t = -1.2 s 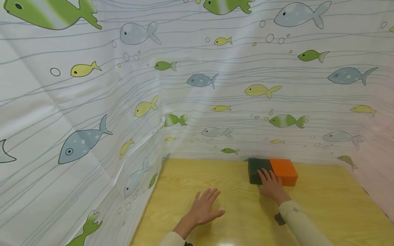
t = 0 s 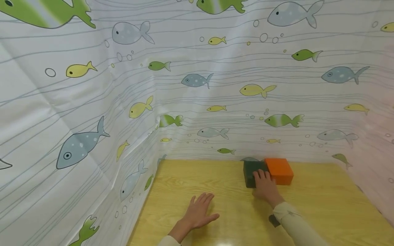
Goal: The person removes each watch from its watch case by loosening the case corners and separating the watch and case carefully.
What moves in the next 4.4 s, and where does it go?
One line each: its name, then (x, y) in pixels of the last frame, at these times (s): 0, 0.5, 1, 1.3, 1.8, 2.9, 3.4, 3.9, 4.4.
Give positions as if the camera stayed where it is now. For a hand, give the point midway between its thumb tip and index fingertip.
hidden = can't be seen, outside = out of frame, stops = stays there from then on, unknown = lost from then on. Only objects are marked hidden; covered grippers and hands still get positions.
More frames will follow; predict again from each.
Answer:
dark green watch box: (256, 174) (254, 180) (250, 192) (250, 193) (248, 201) (242, 212) stops
left hand: (214, 206) (212, 208) (215, 212) (214, 213) (215, 216) (226, 217) (228, 214) stops
right hand: (252, 184) (251, 189) (246, 201) (246, 196) (244, 203) (237, 214) stops

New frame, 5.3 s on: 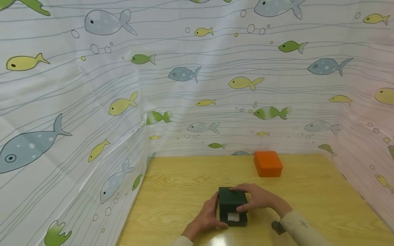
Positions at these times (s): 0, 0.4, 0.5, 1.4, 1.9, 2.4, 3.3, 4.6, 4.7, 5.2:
dark green watch box: (233, 207) (233, 207) (233, 206) (232, 203) (232, 200) (231, 198) stops
pink watch: hidden (237, 206) (237, 206) (237, 206) (237, 206) (234, 203) (238, 200) (237, 204) (239, 203) (256, 196)
white watch cushion: (233, 217) (233, 217) (233, 217) (233, 217) (233, 217) (231, 204) (234, 201) (231, 206) (230, 206) (228, 204)
left hand: (222, 208) (222, 208) (222, 209) (222, 208) (222, 207) (221, 205) (215, 197) (227, 201) (226, 200) (223, 200)
right hand: (231, 200) (231, 192) (232, 188) (235, 178) (242, 193) (227, 203) (229, 199) (229, 202) (230, 202) (249, 195)

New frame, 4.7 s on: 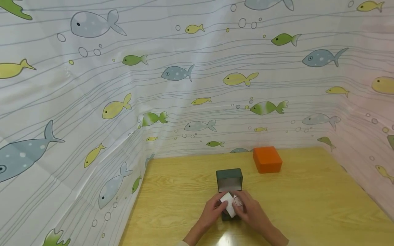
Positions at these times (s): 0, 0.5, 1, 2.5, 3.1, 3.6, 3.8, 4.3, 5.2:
dark green watch box: (230, 193) (230, 193) (230, 193) (231, 194) (231, 193) (228, 186) (228, 184) (227, 181) (228, 173)
pink watch: (238, 201) (255, 193) (254, 200) (251, 207) (249, 204) (245, 194) (243, 192) (244, 190) (242, 184)
white watch cushion: (228, 204) (226, 203) (228, 202) (232, 204) (233, 203) (229, 195) (228, 193) (228, 190) (228, 182)
left hand: (225, 198) (222, 199) (228, 204) (231, 204) (229, 205) (223, 206) (223, 205) (223, 202) (223, 198)
right hand: (229, 200) (248, 192) (249, 200) (247, 210) (242, 212) (238, 206) (239, 204) (242, 199) (239, 199)

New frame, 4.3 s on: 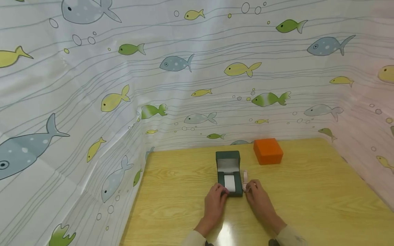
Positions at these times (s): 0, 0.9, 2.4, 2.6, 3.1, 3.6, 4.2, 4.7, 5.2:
dark green watch box: (229, 174) (229, 166) (226, 155) stops
orange watch box: (268, 151) (268, 151) (268, 151) (268, 151) (267, 149) (268, 151) (264, 157) (261, 162) (262, 170)
pink watch: (245, 182) (243, 177) (239, 164) stops
white watch cushion: (230, 183) (229, 174) (226, 162) stops
left hand: (225, 195) (224, 190) (227, 180) (227, 181) (226, 181) (225, 181) (225, 181) (224, 182) (225, 185)
right hand: (244, 191) (241, 192) (239, 174) (238, 174) (258, 157) (261, 158) (258, 160) (255, 158) (253, 162)

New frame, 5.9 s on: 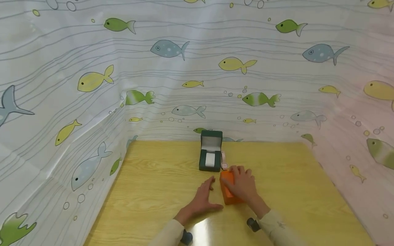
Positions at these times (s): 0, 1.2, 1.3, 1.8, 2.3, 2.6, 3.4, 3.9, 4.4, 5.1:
orange watch box: (233, 187) (223, 191) (223, 191) (224, 190) (223, 190) (223, 189) (223, 189) (222, 188) stops
right hand: (224, 175) (217, 189) (218, 192) (219, 193) (220, 188) (220, 184) (223, 172) (226, 168) (228, 166) (221, 182)

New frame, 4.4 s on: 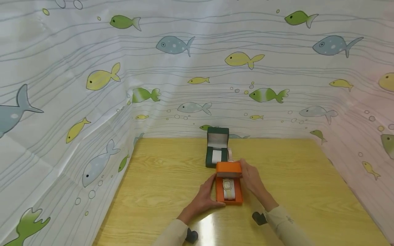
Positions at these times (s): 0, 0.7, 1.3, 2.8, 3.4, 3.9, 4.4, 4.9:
gold watch with cream strap: (227, 185) (227, 185) (228, 185) (231, 185) (232, 183) (235, 184) (242, 184) (250, 183)
white watch cushion: (231, 191) (228, 191) (228, 188) (226, 186) (224, 187) (226, 188) (226, 189) (223, 187)
left hand: (217, 189) (218, 189) (218, 189) (219, 181) (220, 181) (223, 181) (221, 181) (224, 185)
right hand: (236, 163) (228, 179) (223, 185) (224, 184) (225, 182) (229, 182) (235, 181) (244, 180)

